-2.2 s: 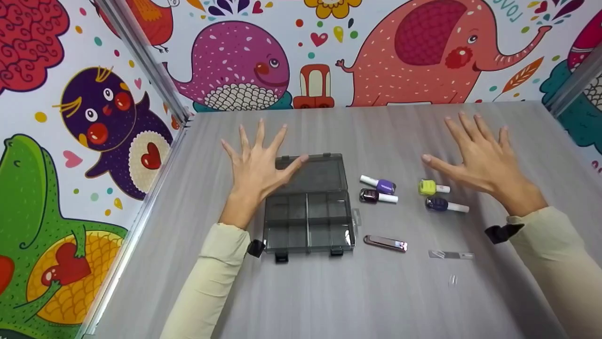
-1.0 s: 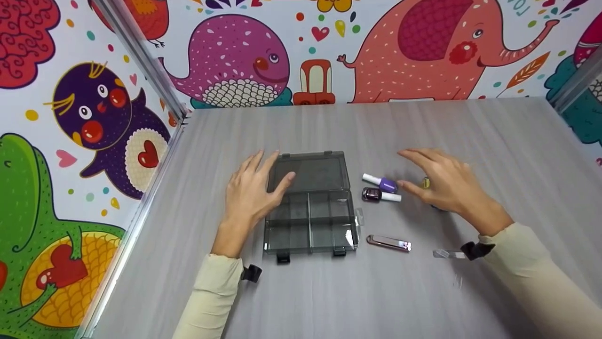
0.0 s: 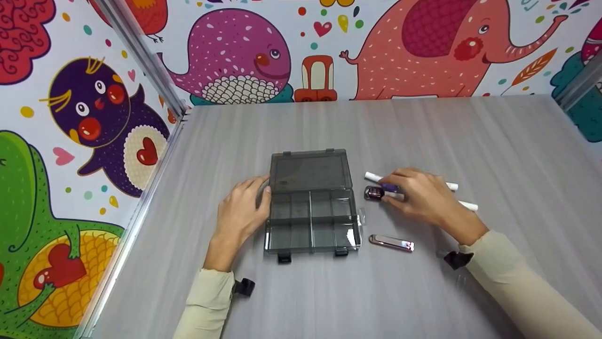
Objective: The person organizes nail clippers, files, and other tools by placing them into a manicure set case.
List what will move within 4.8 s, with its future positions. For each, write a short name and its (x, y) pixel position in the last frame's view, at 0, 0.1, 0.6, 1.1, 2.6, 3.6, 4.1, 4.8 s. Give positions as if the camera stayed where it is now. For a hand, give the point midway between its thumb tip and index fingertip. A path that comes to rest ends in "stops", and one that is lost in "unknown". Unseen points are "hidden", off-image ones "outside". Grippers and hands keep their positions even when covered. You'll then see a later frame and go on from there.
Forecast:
dark red nail polish bottle: (381, 194) (382, 194) (380, 194) (380, 194) (351, 186) (316, 197) (302, 199) (293, 201)
right hand: (382, 196) (381, 197) (375, 197) (374, 198) (343, 191) (307, 202) (293, 205) (285, 207)

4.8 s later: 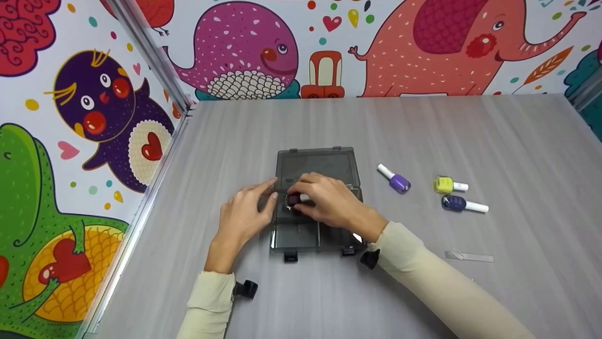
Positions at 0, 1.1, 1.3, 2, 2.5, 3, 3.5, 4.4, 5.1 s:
purple nail polish bottle: (395, 180) (395, 180) (395, 180) (395, 180) (395, 180) (395, 180) (395, 177) (391, 177) (368, 179)
right hand: (292, 205) (314, 199) (311, 198) (324, 190) (364, 173) (390, 179) (393, 186) (390, 186) (368, 188)

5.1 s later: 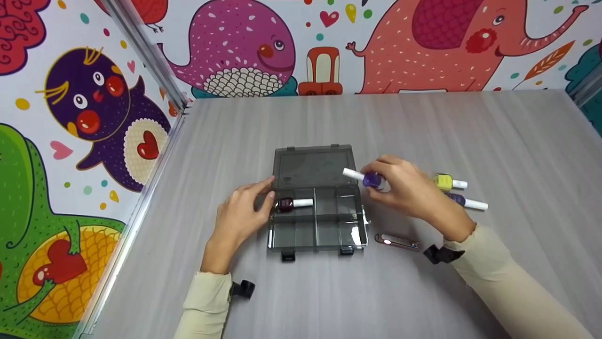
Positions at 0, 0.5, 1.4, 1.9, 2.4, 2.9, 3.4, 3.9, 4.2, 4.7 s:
purple nail polish bottle: (365, 178) (333, 193) (305, 200) (299, 201) (295, 203) (295, 212) stops
right hand: (366, 187) (332, 201) (305, 208) (299, 209) (294, 210) (301, 209) (323, 199) (361, 188) (377, 188) (399, 188)

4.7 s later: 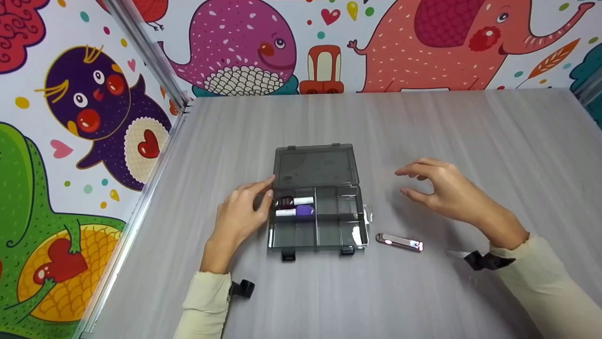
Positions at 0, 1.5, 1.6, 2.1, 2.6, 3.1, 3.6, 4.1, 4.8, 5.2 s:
yellow-green nail polish bottle: hidden (448, 181) (448, 181) (448, 180) (448, 179) (448, 178) (436, 177) (410, 181) (390, 182) (375, 187)
right hand: (400, 188) (440, 186) (439, 187) (439, 187) (440, 185) (441, 185) (428, 183) (401, 186) (381, 188) (364, 192)

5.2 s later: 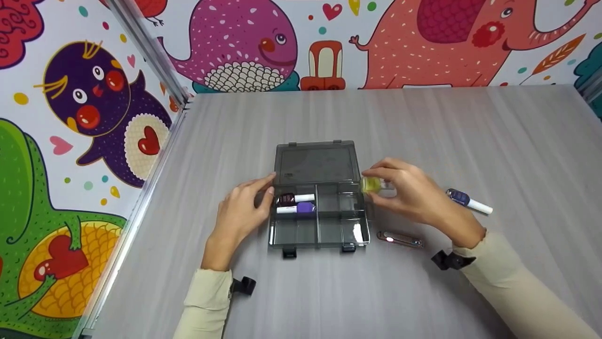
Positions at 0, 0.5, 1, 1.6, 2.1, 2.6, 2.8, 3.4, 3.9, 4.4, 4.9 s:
yellow-green nail polish bottle: (376, 185) (353, 191) (342, 192) (338, 200) stops
navy blue nail polish bottle: (467, 201) (467, 201) (467, 201) (467, 201) (467, 201) (467, 201) (467, 201) (467, 201) (463, 200) (457, 196) (436, 191)
right hand: (366, 189) (344, 196) (330, 197) (334, 194) (355, 191) (392, 187) (406, 188) (443, 195) (450, 202) (445, 200) (424, 196)

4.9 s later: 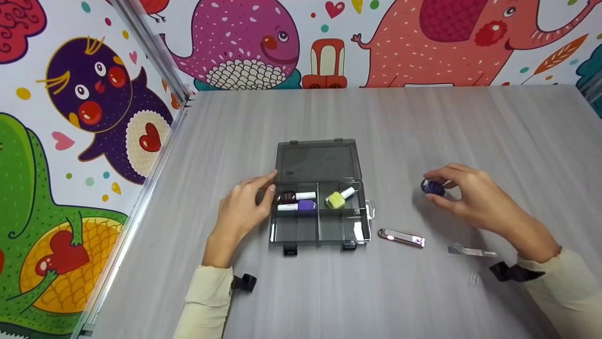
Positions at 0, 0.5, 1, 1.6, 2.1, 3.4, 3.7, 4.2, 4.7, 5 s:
navy blue nail polish bottle: (438, 188) (409, 190) (382, 192) (353, 194) (338, 198) stops
right hand: (425, 195) (396, 194) (367, 195) (338, 199) (323, 205) (352, 192) (367, 194) (386, 206) (399, 231) (399, 244)

